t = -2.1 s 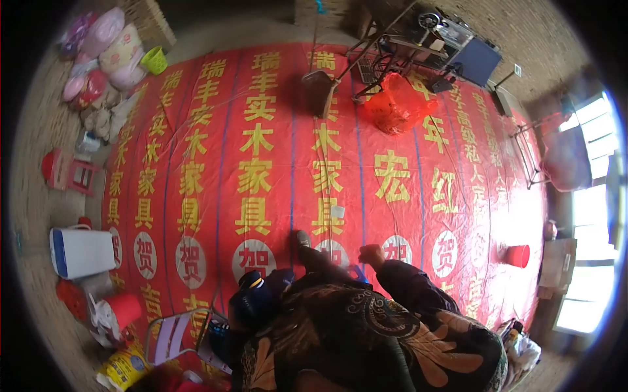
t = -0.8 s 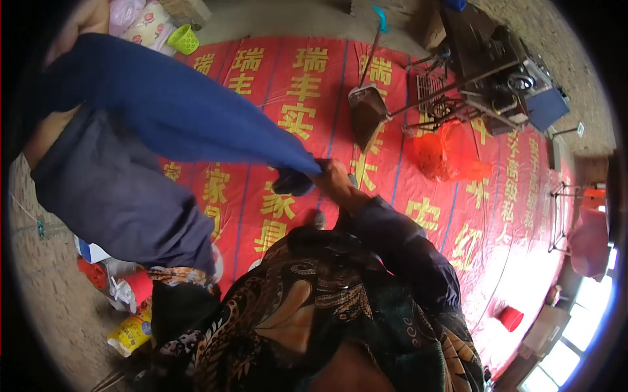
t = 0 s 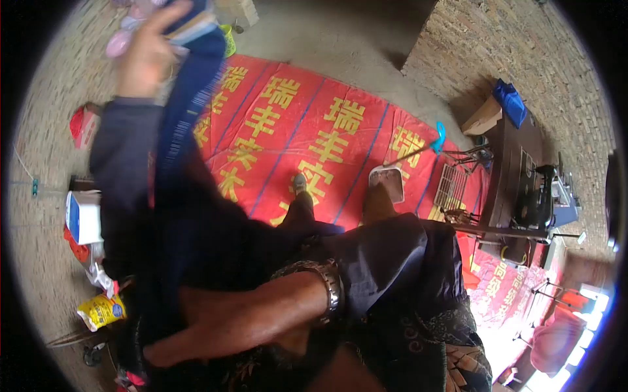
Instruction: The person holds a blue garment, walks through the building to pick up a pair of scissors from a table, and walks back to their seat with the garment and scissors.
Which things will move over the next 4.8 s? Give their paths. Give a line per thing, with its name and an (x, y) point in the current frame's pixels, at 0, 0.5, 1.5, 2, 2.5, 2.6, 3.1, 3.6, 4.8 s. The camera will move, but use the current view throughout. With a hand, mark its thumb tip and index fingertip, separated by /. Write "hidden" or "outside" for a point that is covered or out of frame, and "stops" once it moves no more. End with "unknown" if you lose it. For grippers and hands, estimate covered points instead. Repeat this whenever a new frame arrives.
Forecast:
dark blue garment: (182, 167) (229, 94) outside outside outside outside outside outside outside
left hand: (173, 45)/(189, 2) (321, 43)/(325, 46) outside outside outside outside outside outside outside
right hand: (149, 325)/(161, 329) outside/(298, 18) outside outside outside outside outside outside outside

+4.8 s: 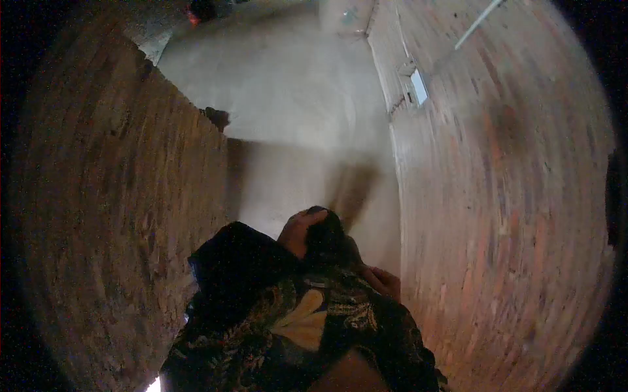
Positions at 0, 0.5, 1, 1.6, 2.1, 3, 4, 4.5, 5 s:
dark blue garment: (243, 263) (281, 83) (267, 16) outside outside outside outside outside outside
left hand: (322, 216)/(329, 220) (345, 58)/(346, 62) (297, 5)/(305, 7) outside outside outside outside outside outside
right hand: (364, 274)/(362, 270) (398, 105)/(393, 111) (319, 2)/(314, 5) outside outside outside outside outside outside

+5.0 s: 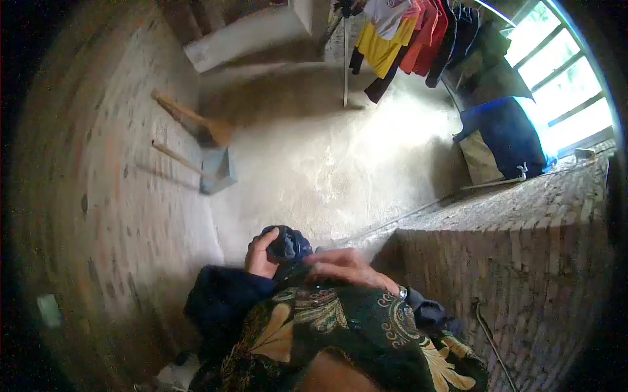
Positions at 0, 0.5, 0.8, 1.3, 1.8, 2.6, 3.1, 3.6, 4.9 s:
dark blue garment: (228, 294) (199, 136) (208, 71) (216, 34) (200, 12) outside outside (169, 4) (129, 29)
left hand: (277, 228)/(287, 235) (226, 100)/(235, 102) (248, 51)/(251, 51) (229, 23)/(236, 21) (218, 3)/(221, 4) outside outside outside (123, 34)/(124, 34)
right hand: (316, 268)/(306, 262) (264, 103)/(257, 105) (297, 72)/(293, 78) (259, 1)/(256, 6) outside outside outside outside (128, 24)/(128, 26)

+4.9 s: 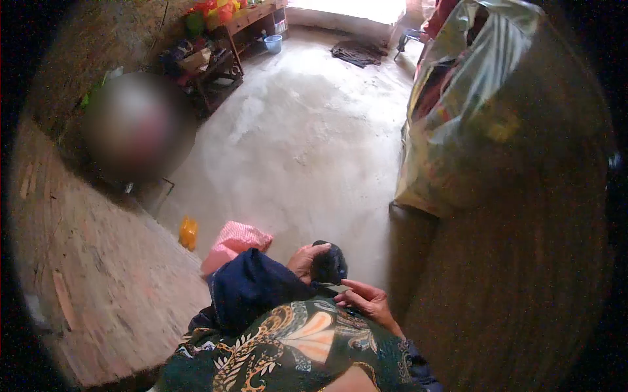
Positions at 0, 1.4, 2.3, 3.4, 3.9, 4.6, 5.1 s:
dark blue garment: (253, 284) (281, 50) (278, 10) outside outside outside outside
left hand: (328, 245)/(332, 248) (308, 41)/(310, 41) (297, 7)/(298, 6) outside outside outside outside
right hand: (348, 292)/(341, 282) (338, 37)/(336, 41) (318, 11)/(317, 13) outside outside outside outside

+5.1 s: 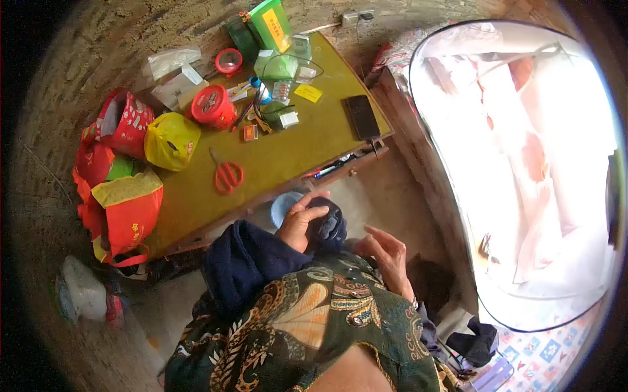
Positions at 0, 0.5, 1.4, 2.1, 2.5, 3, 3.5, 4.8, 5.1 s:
dark blue garment: (247, 260) (264, 215) (299, 196) (286, 209) (283, 227) (287, 201) (292, 192) (289, 203) (284, 207)
small green and white box: (301, 47) (301, 47) (320, 43) (327, 118) (322, 126) (325, 133) (322, 143) (315, 151) (314, 152)
left hand: (326, 209)/(329, 193) (299, 146)/(302, 140) (299, 142)/(302, 137) (303, 146)/(301, 134) (306, 150)/(307, 152) (333, 130)/(312, 129) (335, 140)/(315, 133) (322, 152)/(304, 140) (319, 157)/(301, 145)
right hand: (370, 239)/(366, 230) (340, 58)/(343, 50) (325, 30)/(327, 28) (331, 111)/(324, 98) (326, 125)/(316, 109) (342, 124)/(338, 120) (345, 138)/(338, 137) (337, 131)/(331, 145) (328, 131)/(324, 146)

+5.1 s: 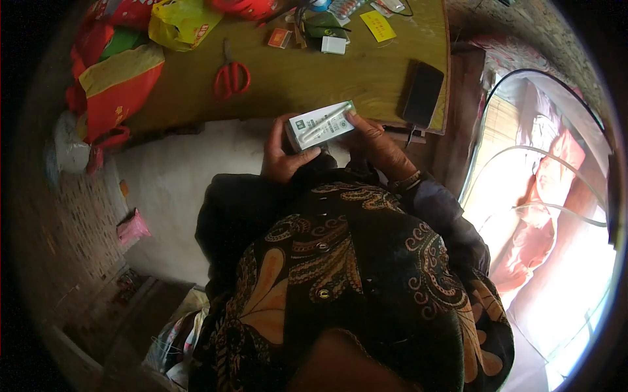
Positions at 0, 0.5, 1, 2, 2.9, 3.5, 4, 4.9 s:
dark blue garment: (238, 208) (216, 234) (227, 246) (250, 231) (263, 255) (253, 254) (249, 252) (257, 248)
small green and white box: (321, 125) (284, 149) (279, 152) (350, 117) outside outside stops
left hand: (316, 150)/(303, 118) (271, 174)/(260, 140) (271, 173)/(264, 155) (336, 157)/(321, 127) (284, 176)/(276, 161) (273, 184)/(267, 170) (266, 189)/(260, 176) (272, 177)/(264, 165)
right hand: (352, 117)/(337, 125) (310, 148)/(302, 142) (303, 150)/(297, 152) (353, 135)/(344, 110) outside outside outside (333, 7)/(324, 3)

